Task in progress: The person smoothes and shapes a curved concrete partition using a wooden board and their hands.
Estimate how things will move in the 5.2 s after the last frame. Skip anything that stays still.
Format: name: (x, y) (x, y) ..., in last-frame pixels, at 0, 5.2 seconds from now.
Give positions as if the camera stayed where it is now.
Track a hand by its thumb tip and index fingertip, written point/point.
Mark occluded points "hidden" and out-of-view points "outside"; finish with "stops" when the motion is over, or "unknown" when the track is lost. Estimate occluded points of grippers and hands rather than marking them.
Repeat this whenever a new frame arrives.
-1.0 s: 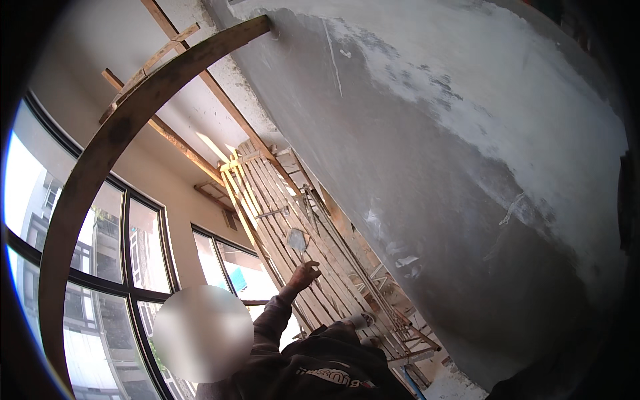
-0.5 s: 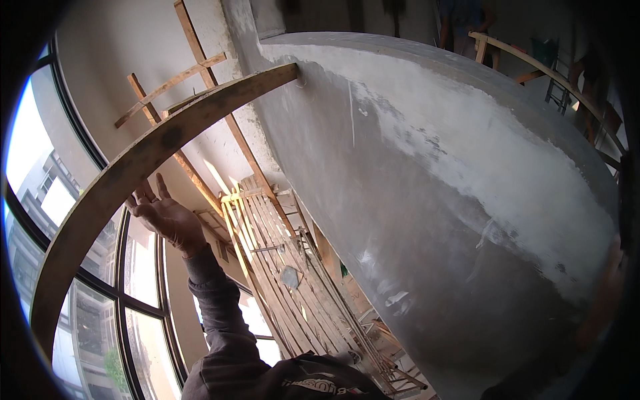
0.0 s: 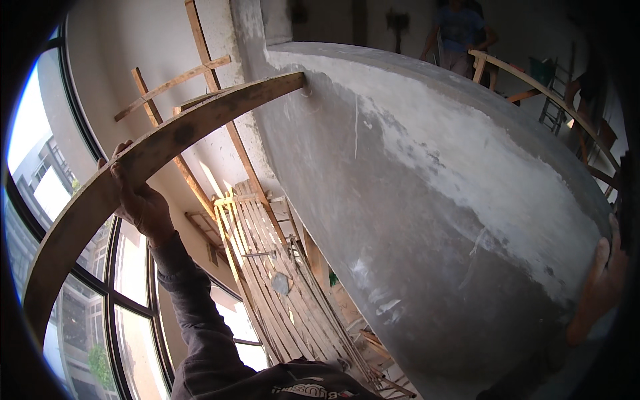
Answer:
long wooden board: (122, 177) (85, 124)
left hand: (120, 172)/(121, 149) (47, 161)/(46, 118)

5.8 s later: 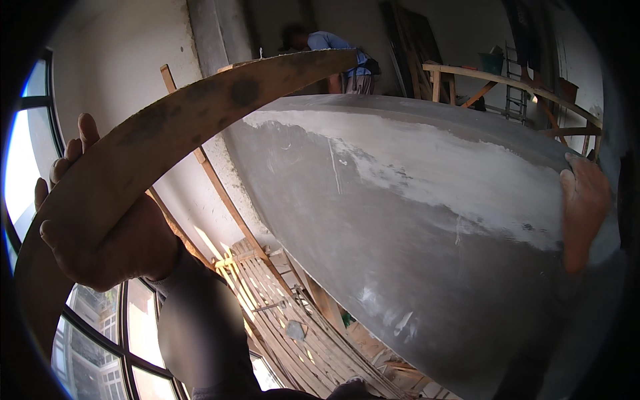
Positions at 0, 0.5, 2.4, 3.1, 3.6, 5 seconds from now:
long wooden board: (105, 180) (131, 195) (494, 330) (506, 398) (558, 385) hidden
left hand: (60, 212)/(43, 174) (51, 207)/(31, 154) unknown
right hand: (569, 174)/(573, 158) (556, 170)/(566, 162) (555, 166)/(560, 170) (553, 171)/(560, 170) (552, 168)/(557, 170) (561, 169)/(563, 172)

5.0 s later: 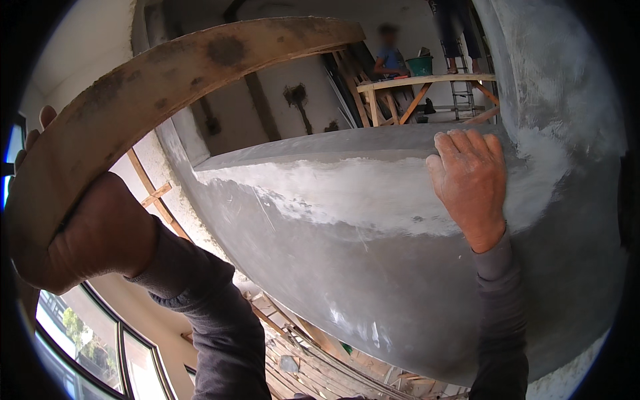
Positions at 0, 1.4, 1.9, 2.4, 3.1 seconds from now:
long wooden board: (72, 155) (63, 208) (65, 209) (65, 220) (71, 241)
left hand: (44, 129)/(25, 141) (42, 240)/(37, 204) (45, 250)/(37, 206) (51, 258)/(42, 215) (59, 274)/(50, 233)
right hand: (441, 150)/(445, 151) (463, 149)/(461, 133) (471, 152)/(467, 133) (485, 149)/(478, 128) (497, 143)/(494, 123)

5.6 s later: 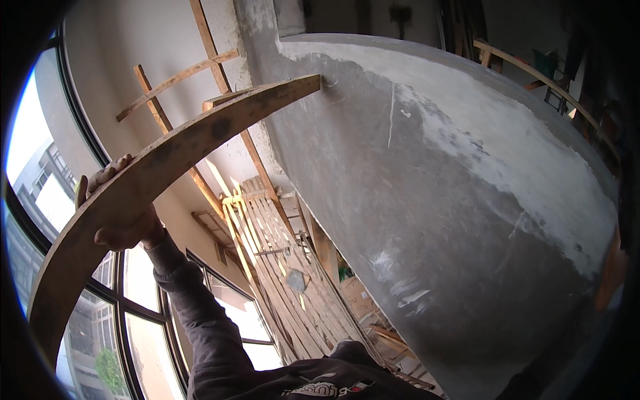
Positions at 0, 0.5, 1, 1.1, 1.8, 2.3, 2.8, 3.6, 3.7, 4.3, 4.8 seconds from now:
long wooden board: (122, 196) (121, 200) (120, 200) (121, 199) (230, 127) stops
left hand: (95, 255)/(83, 175) (96, 256)/(86, 179) (93, 249)/(88, 183) (95, 243)/(92, 182) (295, 162)/(277, 141) (255, 103)/(255, 89) (328, 83)/(315, 57) (557, 103)/(525, 81) (556, 104)/(523, 82) (546, 100)/(516, 82) (596, 154)/(580, 113)

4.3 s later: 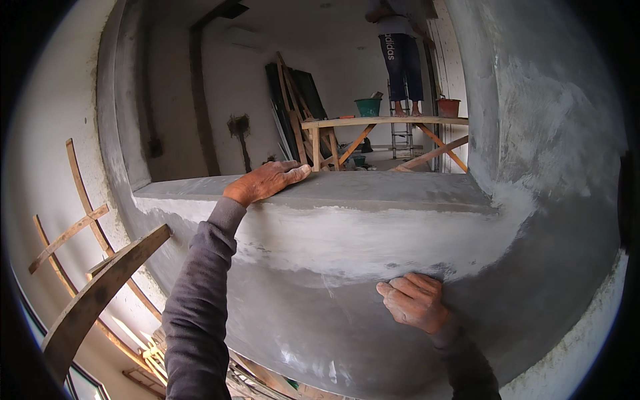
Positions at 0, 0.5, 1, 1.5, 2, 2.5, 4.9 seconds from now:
left hand: (308, 171)/(294, 166) (356, 183)/(340, 156) (402, 216)/(384, 184) (401, 211)/(382, 188) (400, 211)/(383, 189) (406, 212)/(387, 190) (406, 205)/(385, 189)
right hand: (387, 290)/(385, 288) (383, 289)/(387, 295) (382, 291)/(383, 291) (420, 296)/(418, 283) (442, 268)/(455, 225) (455, 285)/(459, 254) unknown

